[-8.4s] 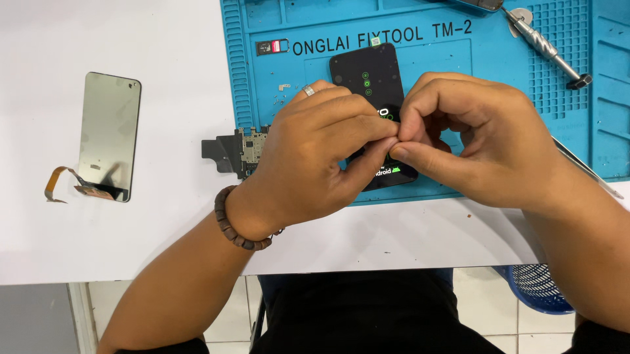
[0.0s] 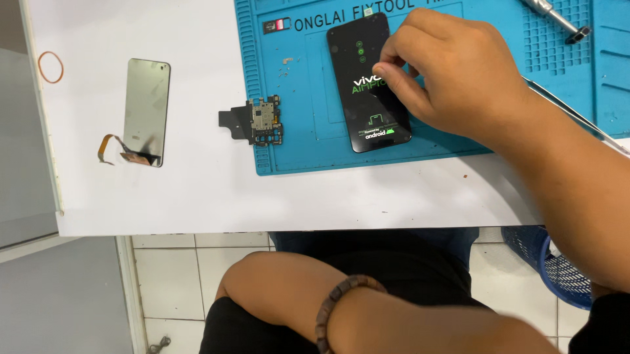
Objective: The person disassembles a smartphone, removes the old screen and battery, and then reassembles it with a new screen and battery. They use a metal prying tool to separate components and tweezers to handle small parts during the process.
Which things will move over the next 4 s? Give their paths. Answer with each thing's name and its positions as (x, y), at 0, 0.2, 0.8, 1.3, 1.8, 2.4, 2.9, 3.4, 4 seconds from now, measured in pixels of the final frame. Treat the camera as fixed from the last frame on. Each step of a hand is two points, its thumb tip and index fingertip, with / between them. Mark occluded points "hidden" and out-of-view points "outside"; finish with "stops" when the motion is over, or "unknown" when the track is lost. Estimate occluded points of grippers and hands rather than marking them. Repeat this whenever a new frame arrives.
silver precision screwdriver: (547, 11) (547, 11) (547, 11) (547, 11) (547, 11) (547, 11) (547, 11) outside outside
right hand: (380, 67)/(393, 65) (382, 65)/(390, 65) (397, 52)/(386, 51) (402, 60)/(389, 65) (399, 64)/(386, 71) (432, 26)/(423, 27) outside outside outside

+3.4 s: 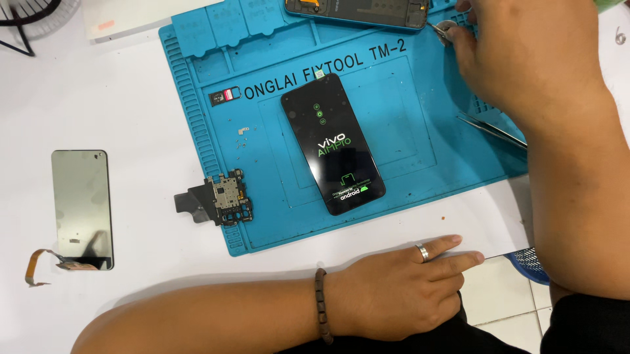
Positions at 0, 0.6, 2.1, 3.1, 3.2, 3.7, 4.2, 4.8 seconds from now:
silver precision screwdriver: (443, 33) (459, 24) (459, 30) (462, 27) (464, 22) (457, 35) (481, 42) (516, 52)
left hand: (448, 295)/(433, 300) (447, 296)/(435, 300) (442, 298)/(433, 300) (453, 300)/(434, 302) (459, 309)/(436, 303) (452, 320)/(443, 302) (456, 319)/(457, 302) (475, 328)/(470, 301)
right hand: (456, 27)/(469, 9) (478, 25)/(481, 27) (465, 30)/(477, 25) (466, 33)/(465, 23) (462, 30)/(472, 13) (459, 44)/(465, 33) (457, 30)/(471, 28) (401, 81)/(406, 100)

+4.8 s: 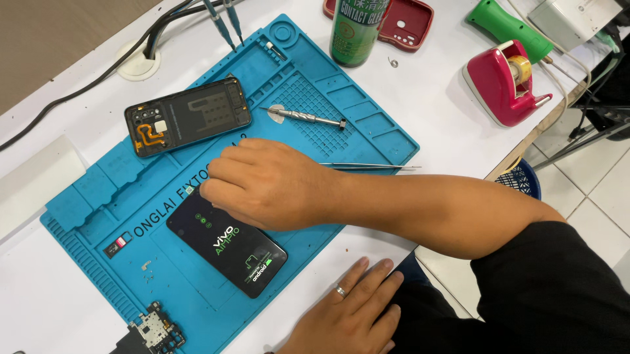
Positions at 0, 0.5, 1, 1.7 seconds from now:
left hand: (398, 333)/(392, 309) (388, 330)/(379, 313) (387, 321)/(379, 310) (387, 316)/(378, 308)
right hand: (211, 188)/(227, 195) (230, 165)/(227, 175) (226, 155)/(235, 162) (223, 170)/(234, 177)

